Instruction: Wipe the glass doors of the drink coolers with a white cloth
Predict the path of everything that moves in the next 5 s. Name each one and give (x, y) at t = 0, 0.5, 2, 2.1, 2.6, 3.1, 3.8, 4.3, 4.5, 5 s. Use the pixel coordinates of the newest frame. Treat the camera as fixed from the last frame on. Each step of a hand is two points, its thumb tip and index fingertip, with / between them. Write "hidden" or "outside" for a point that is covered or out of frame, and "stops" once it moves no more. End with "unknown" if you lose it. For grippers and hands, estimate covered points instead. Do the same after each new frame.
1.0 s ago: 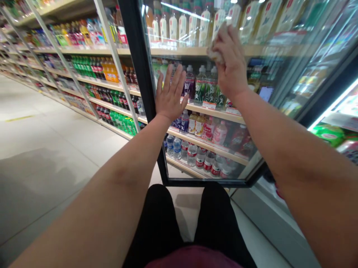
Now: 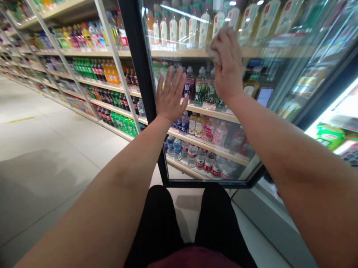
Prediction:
white cloth: (216, 49) (216, 61) (229, 44) (213, 68) (209, 73) (219, 66) (225, 60) (217, 70) (223, 49) (206, 66)
right hand: (217, 55)/(208, 46) (220, 61)/(211, 52) (225, 60)/(221, 43) (216, 76)/(207, 64) (211, 81)/(203, 70) (219, 72)/(212, 60) (227, 69)/(221, 54) (219, 77)/(211, 64) (221, 69)/(214, 50) (210, 75)/(198, 61)

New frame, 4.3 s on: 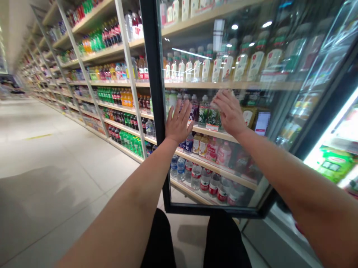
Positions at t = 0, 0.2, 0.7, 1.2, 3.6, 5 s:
white cloth: (218, 101) (223, 87) (209, 98) (213, 103) hidden (198, 119)
right hand: (221, 106)/(213, 97) (221, 101)/(215, 88) (212, 105)/(203, 95) (218, 107)/(210, 97) unknown

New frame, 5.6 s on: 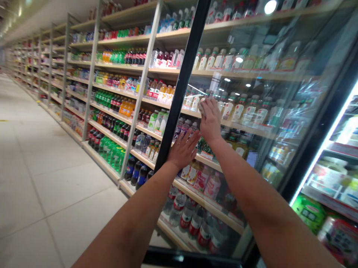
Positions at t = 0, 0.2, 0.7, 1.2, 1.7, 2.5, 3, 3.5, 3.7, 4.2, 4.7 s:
white cloth: (205, 106) (192, 104) (196, 104) (209, 123) (230, 143) (226, 142) (225, 150) (214, 121) (209, 91) (201, 103) (197, 117)
left hand: (197, 149)/(200, 135) (196, 149)/(198, 139) (197, 149)/(199, 137) (201, 138)/(203, 121) (223, 152)/(224, 137) (223, 152)/(231, 145) (220, 156)/(229, 154) (215, 128)/(221, 125) (209, 109)/(216, 106) (202, 117)/(209, 115) (199, 131)/(206, 129)
right hand: (203, 114)/(198, 104) (193, 112)/(189, 101) (199, 109)/(192, 101) (208, 129)/(210, 114) (233, 156)/(237, 145) (232, 162)/(239, 150) (232, 162)/(239, 150) (230, 163)/(236, 151) (229, 163)/(235, 151) (230, 164)/(235, 153) (230, 165)/(237, 153)

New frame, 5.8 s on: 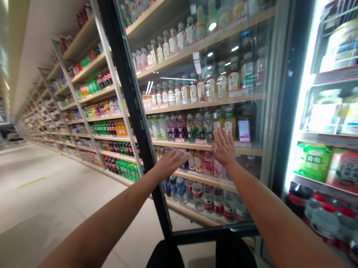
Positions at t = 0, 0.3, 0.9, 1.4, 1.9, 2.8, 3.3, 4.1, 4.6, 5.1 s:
white cloth: (180, 156) (178, 143) (183, 139) (187, 132) (193, 114) (196, 105) (176, 100) (170, 107) (167, 114) (168, 112)
left hand: (177, 158)/(186, 155) (175, 150)/(186, 147) (178, 141)/(189, 136) (181, 131)/(194, 128) (189, 116)/(199, 114) (193, 109)/(203, 107) (178, 108)/(188, 102) (169, 110)/(178, 105) (167, 119)/(177, 114) (168, 118)/(178, 110)
right hand: (213, 145)/(213, 131) (213, 145)/(213, 132) (213, 145)/(213, 132) (220, 118)/(222, 104) (221, 121)/(222, 106) (221, 122)/(222, 107) (220, 113)/(222, 100) (209, 105)/(211, 90) stops

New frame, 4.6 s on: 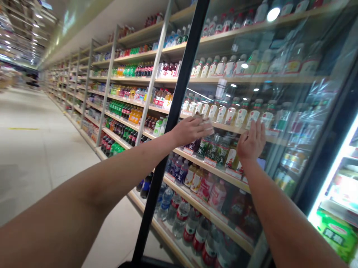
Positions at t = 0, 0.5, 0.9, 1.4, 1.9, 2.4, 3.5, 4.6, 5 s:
white cloth: (205, 124) (207, 123) (213, 115) (212, 121) (258, 102) (272, 104) (296, 137) (301, 163) (300, 147)
left hand: (203, 129)/(213, 128) (205, 129)/(218, 125) (208, 118)/(215, 96) (206, 118)/(207, 104) (207, 124)/(207, 107) stops
right hand: (247, 132)/(253, 120) (247, 133)/(253, 120) (209, 130)/(206, 115) (213, 129)/(209, 123) (258, 111)/(253, 106) (270, 112)/(266, 107) (298, 138)/(295, 131) (301, 155)/(297, 150) unknown

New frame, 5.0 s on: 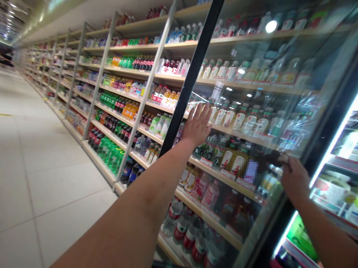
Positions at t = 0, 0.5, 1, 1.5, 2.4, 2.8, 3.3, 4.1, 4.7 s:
white cloth: (293, 153) (292, 135) (287, 107) (230, 99) (227, 103) (224, 109) (219, 113) (223, 129) (234, 115)

